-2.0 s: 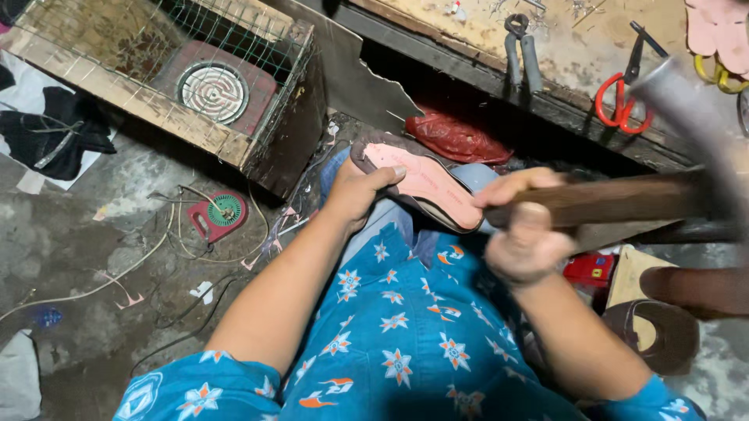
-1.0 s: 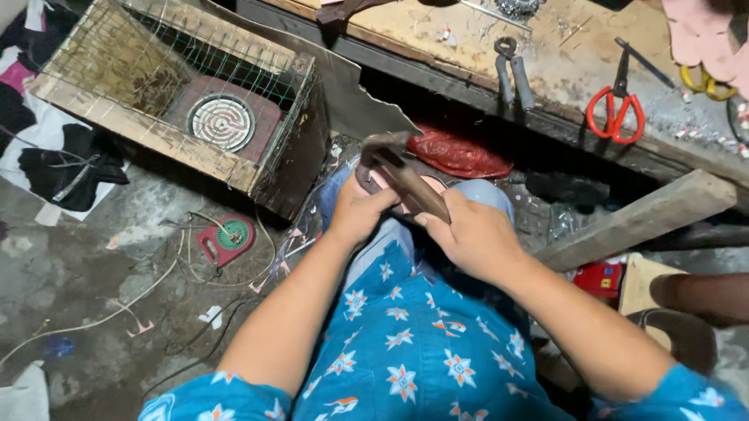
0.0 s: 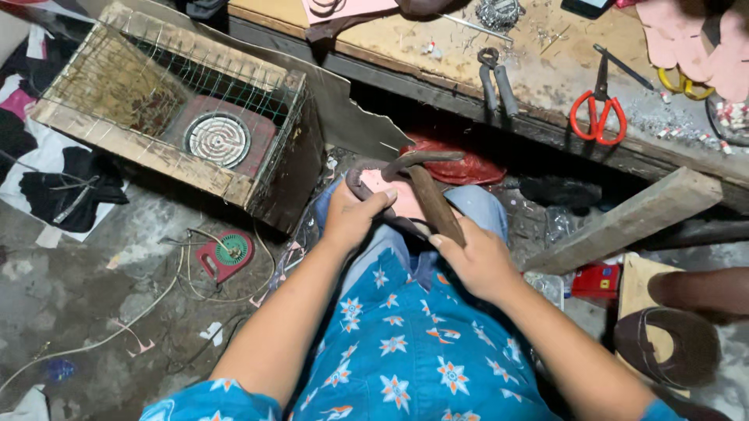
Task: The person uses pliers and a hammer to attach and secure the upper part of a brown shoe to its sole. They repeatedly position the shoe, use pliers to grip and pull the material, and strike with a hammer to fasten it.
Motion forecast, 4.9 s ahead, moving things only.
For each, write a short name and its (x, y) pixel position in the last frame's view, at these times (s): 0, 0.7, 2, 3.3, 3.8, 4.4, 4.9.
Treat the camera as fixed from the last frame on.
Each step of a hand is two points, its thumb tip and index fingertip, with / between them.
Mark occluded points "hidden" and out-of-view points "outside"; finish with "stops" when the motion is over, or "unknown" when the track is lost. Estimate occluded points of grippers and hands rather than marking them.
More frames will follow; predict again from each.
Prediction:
brown shoe on a wooden last with pink insole: (396, 199) (386, 178) (451, 207) (448, 195) (445, 195) (409, 168) (378, 173)
wooden-handled cobbler's hammer: (431, 196) (481, 173) (582, 217) (636, 223) (705, 300) (587, 199) (489, 139)
left hand: (395, 195)/(389, 172) (394, 189)/(394, 143) (458, 219)/(465, 191) (455, 198)/(460, 181) (456, 200)/(461, 184) (410, 182)/(407, 134) (379, 188)/(375, 145)
right hand: (442, 243)/(451, 227) (479, 197)/(487, 151) (556, 254)/(568, 234) (574, 252)/(572, 243) (623, 293)/(619, 274) (559, 234)/(594, 192) (477, 183)/(484, 135)

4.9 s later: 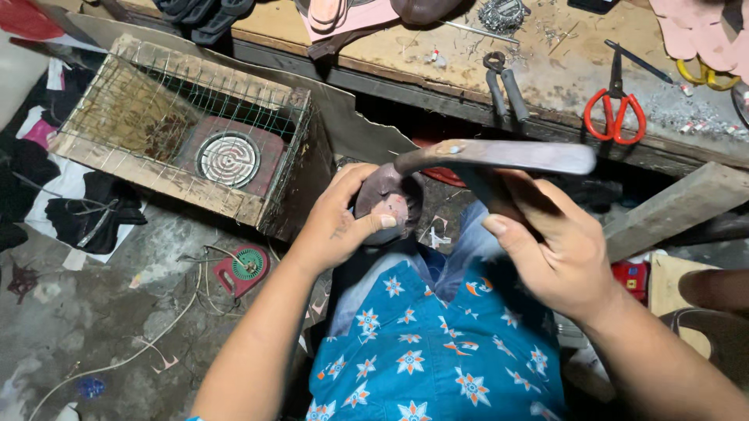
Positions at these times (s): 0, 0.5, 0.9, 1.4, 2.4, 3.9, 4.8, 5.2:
brown shoe on a wooden last with pink insole: (390, 205) (378, 203) (351, 195) (340, 176) (389, 179) (416, 236) (422, 261) (400, 243)
wooden-handled cobbler's hammer: (497, 187) (486, 186) (441, 192) (572, 96) (586, 108) stops
left hand: (391, 219)/(385, 177) (380, 221)/(370, 179) (356, 202)/(334, 165) (348, 179)/(321, 145) (385, 208)/(366, 153) (399, 237)/(404, 209) (420, 271)/(421, 241) (397, 239)/(388, 228)
right hand: (489, 215)/(493, 168) (480, 218)/(491, 168) (440, 225)/(447, 181) (581, 120)/(585, 88) (391, 219)/(396, 173) (451, 209)/(440, 177) (438, 232)/(429, 202) (430, 236)/(425, 222)

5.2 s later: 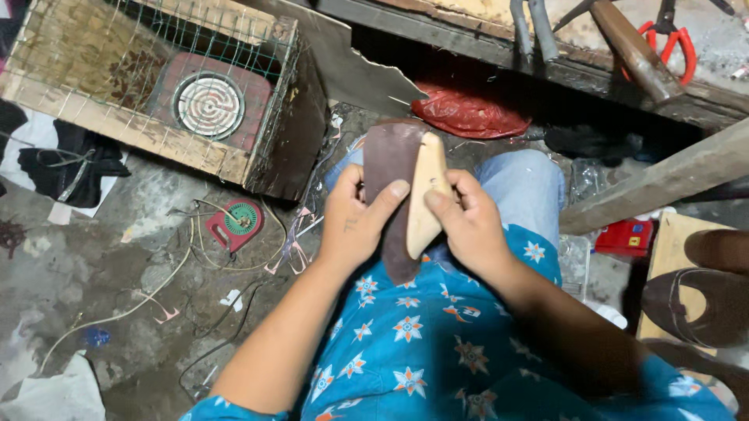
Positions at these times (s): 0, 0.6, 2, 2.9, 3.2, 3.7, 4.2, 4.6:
brown shoe on a wooden last with pink insole: (401, 196) (380, 215) (389, 214) (354, 207) (340, 116) (357, 125) (363, 130) (367, 133)
thin metal rod tool: hidden hidden hidden outside outside (435, 73) (431, 171) (403, 177)
left hand: (399, 193)/(389, 180) (377, 170)/(370, 121) (353, 152)/(351, 138) (299, 124)/(326, 137) (274, 45)/(299, 55) (303, 39)/(326, 52) (313, 46)/(327, 67) (320, 46)/(344, 63)
right hand: (436, 190)/(431, 174) (410, 170)/(403, 153) (380, 126)/(389, 132) outside outside (459, 117)/(445, 95) (445, 179)/(436, 160) (426, 204)/(410, 179)

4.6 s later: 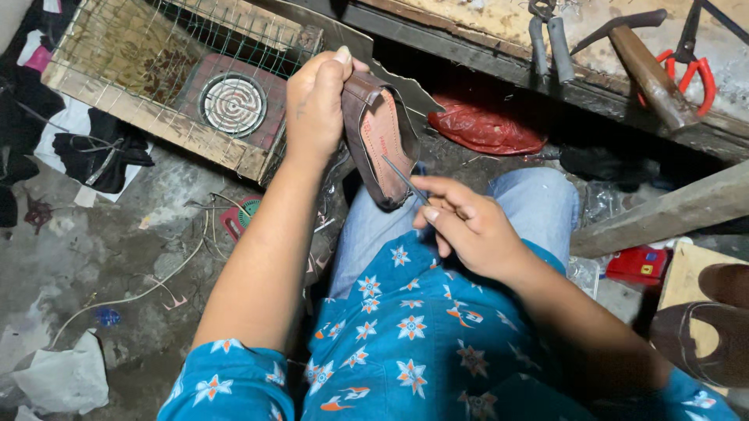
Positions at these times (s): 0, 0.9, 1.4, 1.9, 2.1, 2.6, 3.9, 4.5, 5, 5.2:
brown shoe on a wooden last with pink insole: (379, 140) (427, 164) (444, 186) (490, 181) (494, 209) (412, 181) (391, 189) (414, 229) (390, 160) (373, 145)
thin metal rod tool: (410, 185) (440, 200) (456, 211) (507, 285) (519, 226) (476, 203) hidden hidden (669, 54) (674, 45)
left hand: (340, 56)/(362, 73) (412, 99)/(415, 119) (428, 143)/(417, 158) (474, 147)/(454, 164) (483, 178)/(464, 186) (415, 96)/(410, 115) (412, 236)/(385, 124) (439, 268)/(402, 163) (410, 193)/(373, 91) (399, 174)/(347, 77)
right hand: (431, 213)/(417, 188) (446, 211)/(440, 225) (465, 224)/(460, 238) (504, 215)/(493, 226) (527, 226)/(511, 239) (481, 223)/(467, 215) (490, 147)/(498, 109) (684, 47)/(684, 33) (581, 59)/(586, 56) (615, 49)/(620, 36)

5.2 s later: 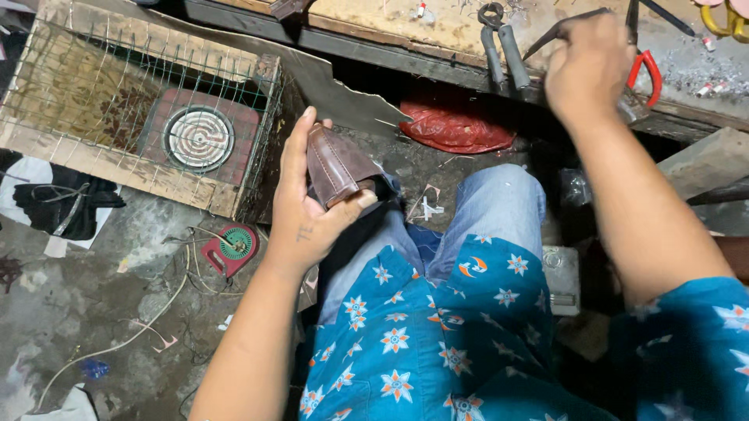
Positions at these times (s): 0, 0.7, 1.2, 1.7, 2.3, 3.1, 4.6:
brown shoe on a wooden last with pink insole: (343, 173) (354, 151) (370, 148) (380, 161) (370, 180) (382, 217) (353, 202)
thin metal rod tool: (616, 41) (627, 14) (417, 186) (417, 183) (416, 175) (429, 214) (394, 213)
left hand: (372, 197)/(308, 110) (390, 181)/(315, 83) (395, 182)/(321, 75) (405, 191)/(350, 115) (391, 198)/(378, 130) (396, 237)/(394, 189) (381, 234)/(324, 158)
right hand: (563, 48)/(566, 35) (573, 48)/(565, 31) (433, 198)/(429, 181) (420, 184)/(423, 171) (422, 182)/(415, 162) (434, 211)/(421, 195) (403, 207)/(399, 207)

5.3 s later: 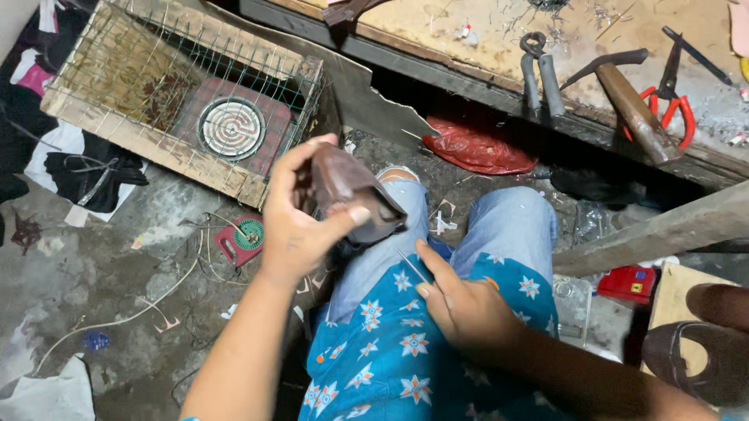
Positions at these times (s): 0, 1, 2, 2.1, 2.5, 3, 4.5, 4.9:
brown shoe on a wooden last with pink insole: (353, 199) (389, 175) (419, 174) (421, 175) (415, 176) (424, 177) (458, 297) (456, 294)
thin metal rod tool: (419, 272) (653, 76) (653, 76) (653, 76) (653, 76) (653, 76) hidden hidden
left hand: (368, 219)/(323, 145) (406, 205)/(385, 118) (437, 193)/(437, 113) (439, 191)/(440, 111) (434, 194)/(436, 114) (438, 194)/(446, 115) (442, 324)/(453, 257) (462, 336)/(457, 258)
right hand: (426, 281)/(423, 237) (471, 183)/(463, 146) (475, 190)/(455, 154) (470, 184)/(456, 147) (451, 178)/(447, 153) (448, 178)/(455, 164) (491, 295)/(473, 249) (495, 286)/(469, 247)

